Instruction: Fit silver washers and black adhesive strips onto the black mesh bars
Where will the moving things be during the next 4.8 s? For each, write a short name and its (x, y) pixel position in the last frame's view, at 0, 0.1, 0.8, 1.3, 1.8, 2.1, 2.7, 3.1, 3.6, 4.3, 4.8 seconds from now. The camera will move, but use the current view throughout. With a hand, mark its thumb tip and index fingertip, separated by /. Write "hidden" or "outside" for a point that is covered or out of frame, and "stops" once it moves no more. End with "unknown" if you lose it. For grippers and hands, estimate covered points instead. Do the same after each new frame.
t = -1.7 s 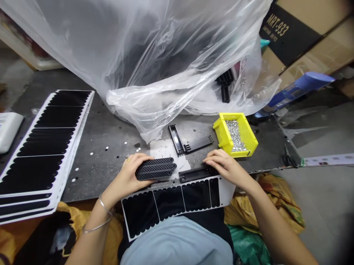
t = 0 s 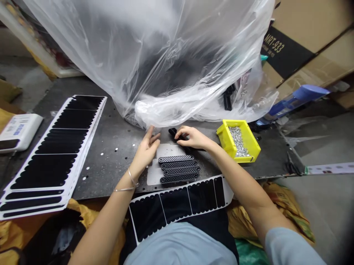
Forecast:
black slotted plastic holder: (178, 137) (177, 137) (204, 141) stops
large translucent plastic bag: (166, 59) (166, 58) (171, 66) (153, 42) (164, 58) (172, 69) stops
pinch of silver washers: hidden hidden hidden hidden hidden (240, 135) (173, 160) (177, 158) stops
left hand: (161, 140)/(154, 124) (162, 139)/(155, 123) (171, 158)/(176, 152) (132, 107)/(127, 102) unknown
right hand: (178, 143)/(174, 141) (178, 145)/(171, 142) (213, 150)/(202, 149) (215, 121)/(205, 117) (232, 147)/(228, 147) (236, 139)/(231, 141) (182, 166)/(175, 159) (233, 146)/(228, 142) (219, 148)/(215, 147) (184, 156)/(181, 157) (187, 155)/(186, 153)

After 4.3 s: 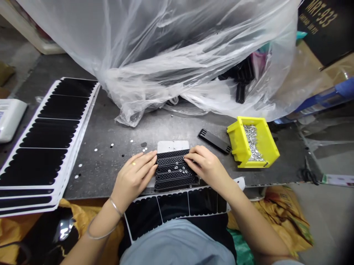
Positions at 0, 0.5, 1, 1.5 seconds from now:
left hand: (155, 167)/(161, 159) (163, 172)/(167, 170) (155, 172)/(160, 167) (170, 186)/(166, 149)
right hand: (188, 159)/(185, 159) (192, 158)/(190, 154) (191, 160)/(191, 157) (190, 162)/(190, 158)

